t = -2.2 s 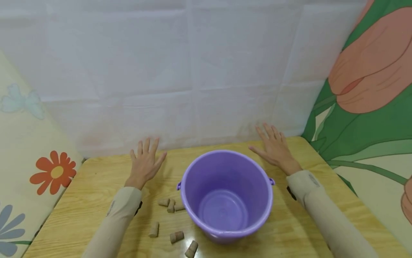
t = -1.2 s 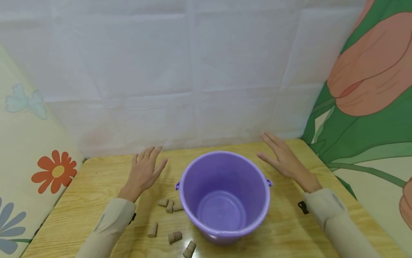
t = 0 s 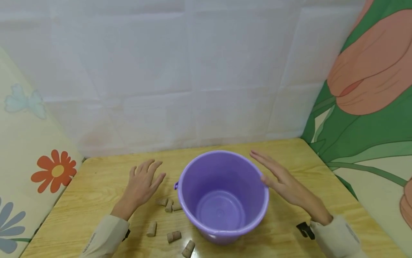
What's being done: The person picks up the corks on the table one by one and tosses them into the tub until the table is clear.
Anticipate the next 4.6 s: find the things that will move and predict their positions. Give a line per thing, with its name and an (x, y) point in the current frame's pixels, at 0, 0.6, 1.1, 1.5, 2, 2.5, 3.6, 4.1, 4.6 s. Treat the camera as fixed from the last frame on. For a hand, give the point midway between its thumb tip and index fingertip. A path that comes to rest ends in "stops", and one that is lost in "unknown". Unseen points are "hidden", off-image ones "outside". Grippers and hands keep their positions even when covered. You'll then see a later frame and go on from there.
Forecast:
brown cork: (163, 201) (163, 201) (163, 201) (163, 201) (162, 199) (161, 186) (172, 163) (187, 170) (197, 180)
left hand: (163, 170) (165, 181) (166, 195) (162, 203) (159, 203) (157, 191) (166, 170) (180, 175) (190, 182)

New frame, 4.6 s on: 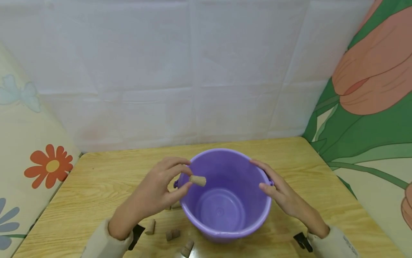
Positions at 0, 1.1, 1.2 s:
left hand: (191, 182) (199, 188) (200, 189)

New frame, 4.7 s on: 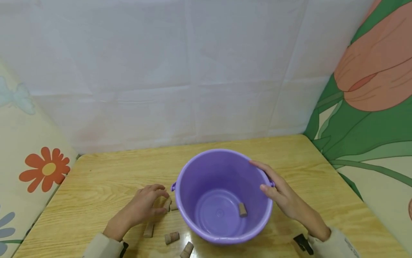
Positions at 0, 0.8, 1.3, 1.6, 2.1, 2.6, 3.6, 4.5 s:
brown cork: (167, 205) (166, 193) (165, 183) (166, 179) (168, 173) (183, 181) (199, 220) (199, 220)
left hand: (167, 207) (167, 195) (164, 185) (165, 182) (169, 175) (184, 184) (192, 192) (172, 184)

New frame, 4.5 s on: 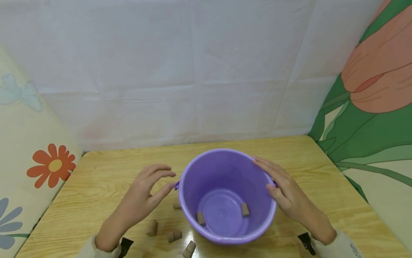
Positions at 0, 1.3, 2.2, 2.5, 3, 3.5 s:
brown cork: (177, 206) (177, 206) (177, 206) (177, 206) (176, 205) (175, 194)
left hand: (175, 183) (177, 198) (176, 207) (176, 208) (174, 208) (172, 197)

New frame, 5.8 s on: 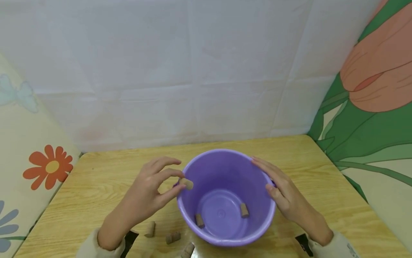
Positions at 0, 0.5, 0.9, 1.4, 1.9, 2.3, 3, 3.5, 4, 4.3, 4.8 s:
brown cork: (186, 184) (206, 194) stops
brown cork: (150, 229) (150, 229) (150, 229) (150, 229) (150, 229) (150, 229) (150, 229) (150, 229) (150, 227) (153, 223) (158, 207)
left hand: (187, 184) (184, 182) (176, 183) (170, 188) (166, 194) (164, 199) (157, 218) (154, 231) (153, 234) (154, 228) (161, 211)

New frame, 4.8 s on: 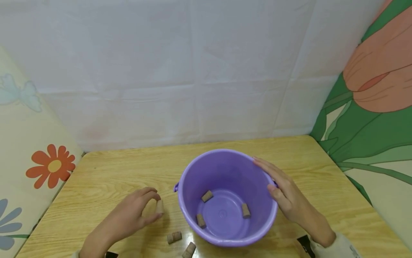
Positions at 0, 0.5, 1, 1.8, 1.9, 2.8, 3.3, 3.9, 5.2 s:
brown cork: (160, 207) (164, 190) (167, 180) (188, 185) (189, 186) (236, 233) stops
left hand: (162, 211) (162, 193) (165, 184) (189, 188) (190, 188) (177, 190) (173, 194) (170, 208) (174, 239)

